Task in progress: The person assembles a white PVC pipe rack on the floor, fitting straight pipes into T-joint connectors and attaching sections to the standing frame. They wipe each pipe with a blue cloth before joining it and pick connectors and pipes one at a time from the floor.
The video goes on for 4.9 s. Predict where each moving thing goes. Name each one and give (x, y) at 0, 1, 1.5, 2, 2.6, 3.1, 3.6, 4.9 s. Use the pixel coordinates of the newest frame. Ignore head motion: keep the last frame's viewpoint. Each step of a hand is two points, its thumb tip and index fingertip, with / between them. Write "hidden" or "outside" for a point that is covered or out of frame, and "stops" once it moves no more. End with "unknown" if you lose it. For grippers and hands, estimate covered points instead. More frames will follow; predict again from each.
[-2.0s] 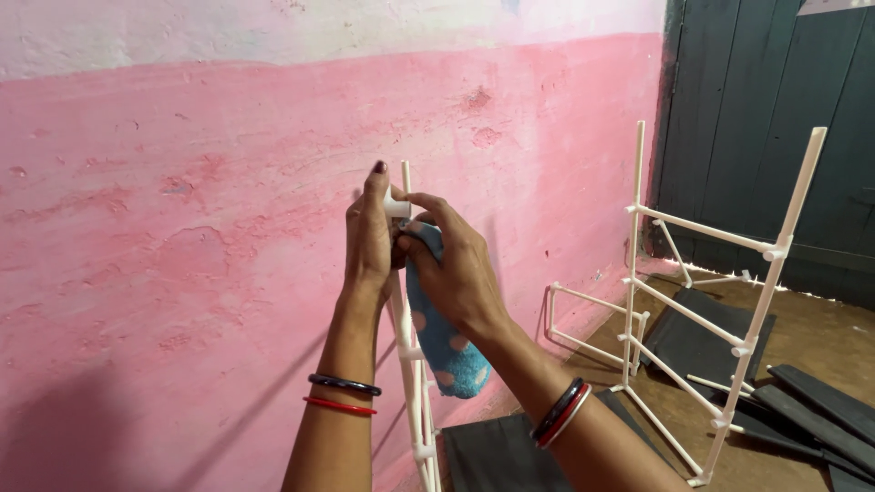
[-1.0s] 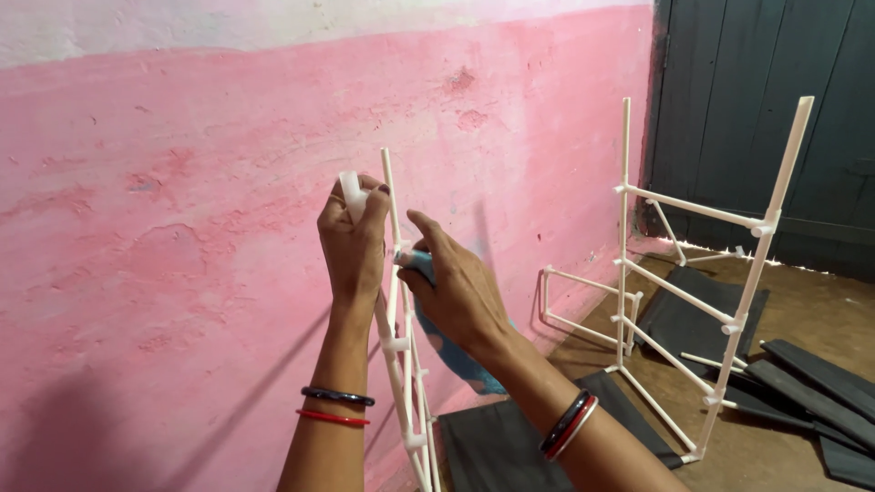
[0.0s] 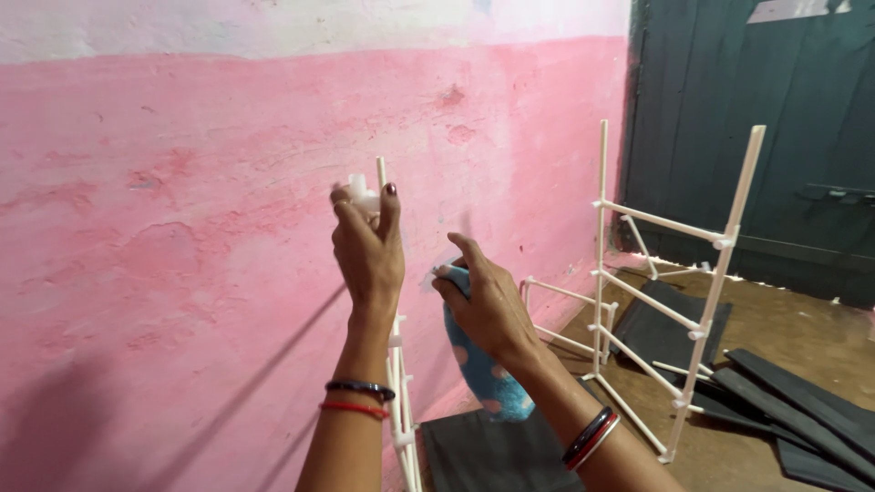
blue polka-dot cloth: (481, 358) outside outside outside outside outside outside (872, 277)
white plastic pipe connector: hidden hidden outside outside outside outside (865, 475) (822, 197)
left hand: (390, 191)/(355, 189) outside outside outside outside outside (861, 454)/(868, 457) (802, 221)/(819, 217)
right hand: (437, 281)/(450, 231) outside outside outside outside outside outside/(870, 489) (840, 212)/(838, 214)

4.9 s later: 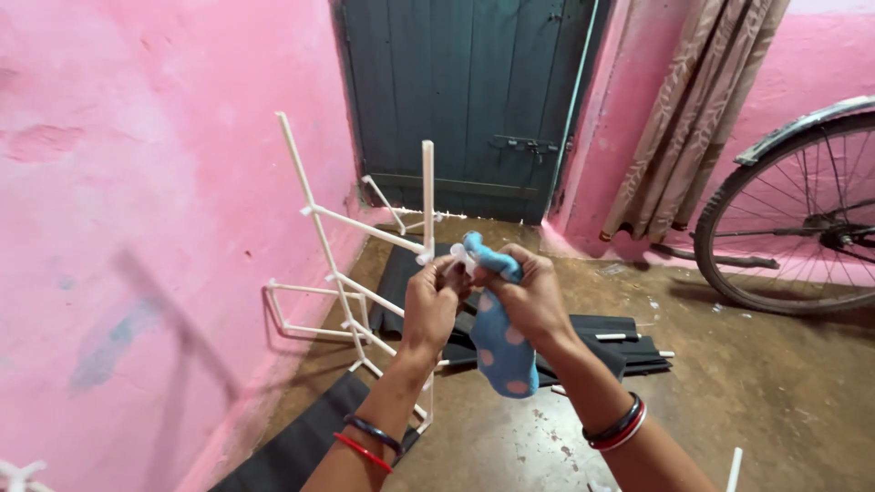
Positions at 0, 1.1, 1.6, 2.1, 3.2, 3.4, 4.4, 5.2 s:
blue polka-dot cloth: (502, 328) (470, 246) (470, 228) (475, 218) (473, 192) (477, 214) (451, 194) (448, 197)
white plastic pipe connector: (462, 258) (435, 160) (436, 143) (437, 148) (428, 119) (423, 130) (418, 136) (417, 140)
left hand: (459, 267)/(470, 259) (414, 173)/(427, 151) (430, 156)/(443, 151) (430, 164)/(442, 157) (405, 122)/(428, 126) (406, 123)/(426, 128) (409, 125)/(434, 148) (406, 129)/(436, 145)
right hand: (476, 269)/(477, 269) (436, 174)/(440, 147) (443, 167)/(447, 137) (440, 149)/(439, 136) (434, 112)/(434, 110) (458, 147)/(453, 124) (413, 159)/(413, 106) (407, 158)/(412, 111)

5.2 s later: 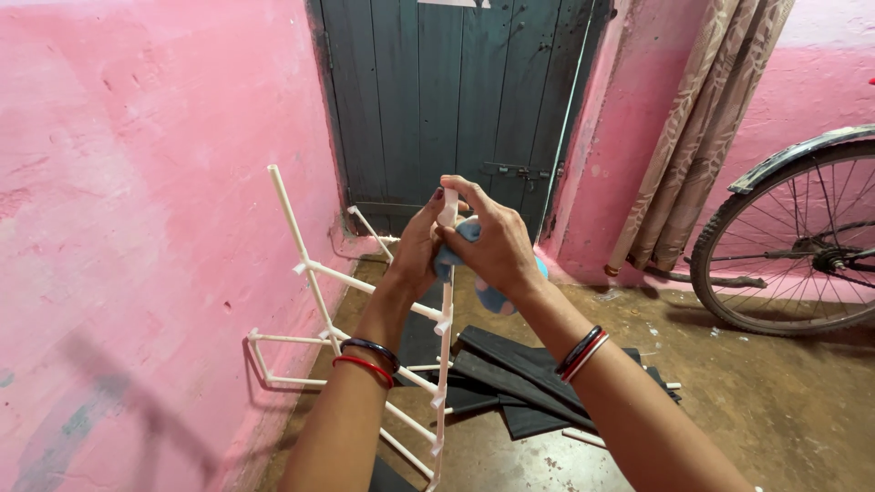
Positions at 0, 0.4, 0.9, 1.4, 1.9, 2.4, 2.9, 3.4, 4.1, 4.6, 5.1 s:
blue polka-dot cloth: (489, 276) (481, 279) (490, 281) (491, 287) (573, 363) outside outside outside outside outside outside
white plastic pipe connector: (448, 208) (450, 210) (455, 211) (455, 215) (458, 189) stops
white plastic pipe connector: hidden hidden hidden hidden hidden outside outside hidden hidden hidden (612, 470)
left hand: (434, 193)/(464, 207) (437, 197)/(465, 207) (440, 203)/(470, 219) (440, 208)/(470, 222) (474, 284)/(463, 285) (608, 442)/(611, 440) outside outside outside (623, 453)/(640, 448) (610, 465)/(632, 436)
right hand: (440, 231)/(447, 178) (440, 226)/(448, 183) (443, 228)/(453, 178) (446, 224)/(455, 184) (536, 276)/(555, 272) (688, 436)/(689, 455) outside outside outside (629, 479)/(639, 471) (620, 455)/(593, 455)

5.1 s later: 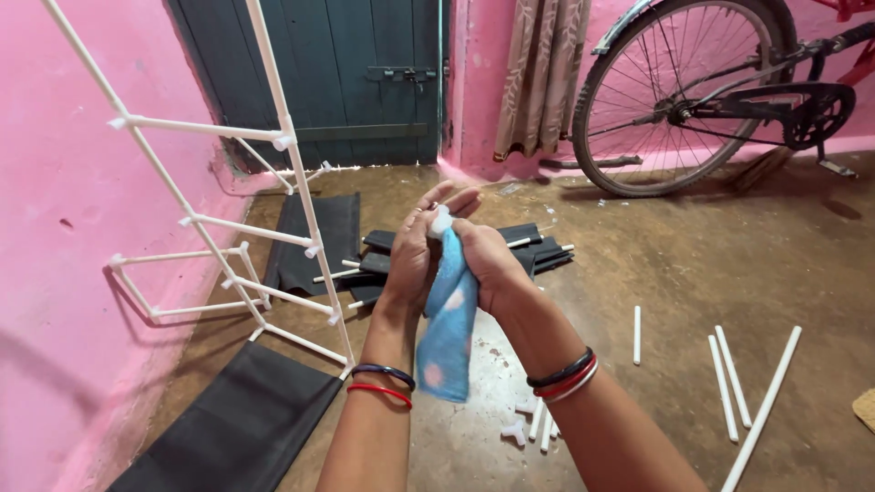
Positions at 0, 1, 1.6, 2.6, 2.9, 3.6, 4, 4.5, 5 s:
blue polka-dot cloth: (448, 317) (427, 296) (440, 320) (458, 289) (454, 290) (386, 270) (265, 207) (140, 163) (63, 73)
white plastic pipe connector: (440, 221) (401, 223) hidden (449, 170) (415, 208) (307, 170) (198, 90) (1, 16) outside
left hand: (433, 210)/(450, 184) (374, 181)/(427, 184) (365, 187)/(409, 183) (436, 177)/(444, 155) (385, 180)/(426, 162) (292, 155)/(323, 132) (181, 92)/(212, 69) (39, 42)/(75, 35) outside/(17, 0)
right hand: (452, 216)/(433, 227) (421, 246)/(408, 224) (411, 231)/(418, 228) (449, 219)/(453, 191) (466, 187)/(445, 224) (368, 159)/(361, 187) (189, 117)/(196, 90) (39, 9)/(33, 17) outside

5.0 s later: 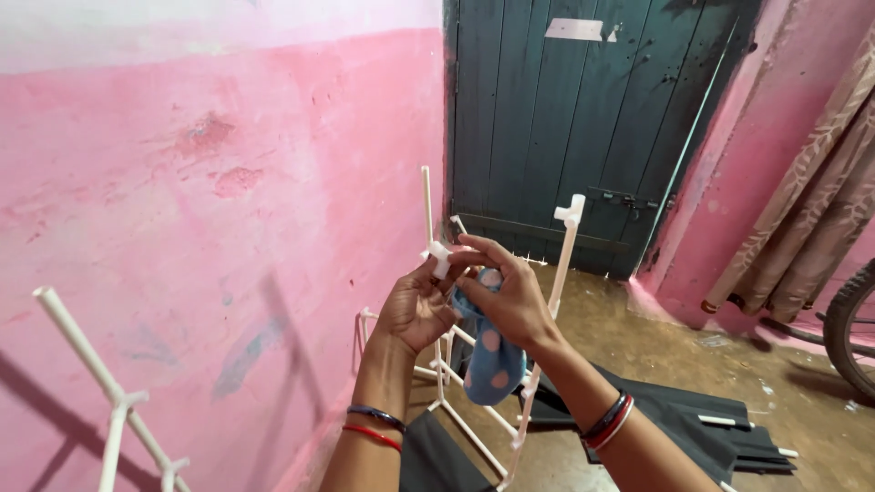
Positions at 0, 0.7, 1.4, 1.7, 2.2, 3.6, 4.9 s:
blue polka-dot cloth: (492, 348) (461, 267) (444, 221) (451, 218) (458, 215) (458, 227) (455, 261)
white plastic pipe connector: (437, 257) (424, 194) (418, 160) (416, 158) (417, 162) (421, 161) (427, 165)
left hand: (433, 255)/(453, 253) (425, 207)/(432, 190) (421, 183)/(427, 172) (426, 180)/(427, 167) (428, 183)/(428, 169) (419, 169)/(419, 152) (416, 208)/(396, 190)
right hand: (461, 281)/(461, 239) (430, 203)/(430, 188) (424, 158)/(429, 156) (418, 159)/(427, 157) (420, 162)/(427, 161) (430, 176)/(419, 140) (432, 199)/(461, 152)

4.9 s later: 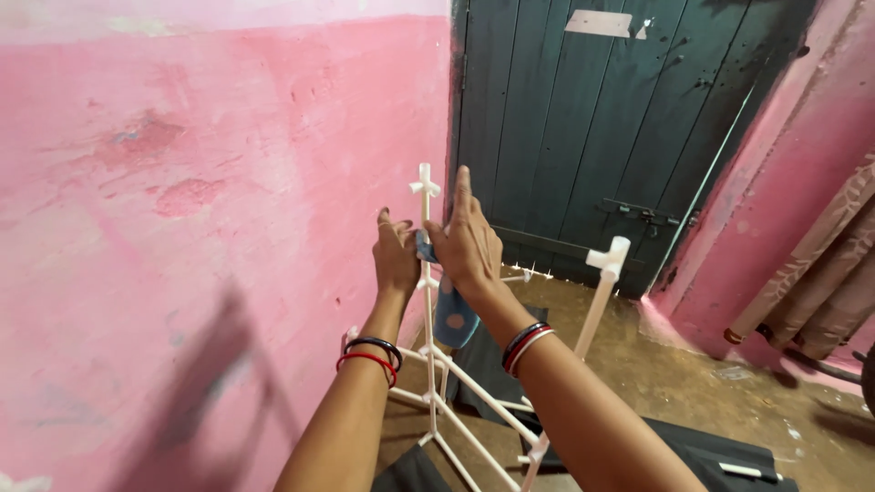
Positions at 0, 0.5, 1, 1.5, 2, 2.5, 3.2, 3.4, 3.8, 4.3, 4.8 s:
blue polka-dot cloth: (453, 303) (505, 418) outside outside outside outside outside outside outside outside outside
left hand: (408, 232)/(385, 209) (475, 310)/(505, 322) (659, 461)/(669, 472) outside outside outside outside outside outside (623, 480)/outside outside
right hand: (426, 226)/(465, 169) (500, 324)/(529, 289) outside outside outside outside outside outside outside outside outside

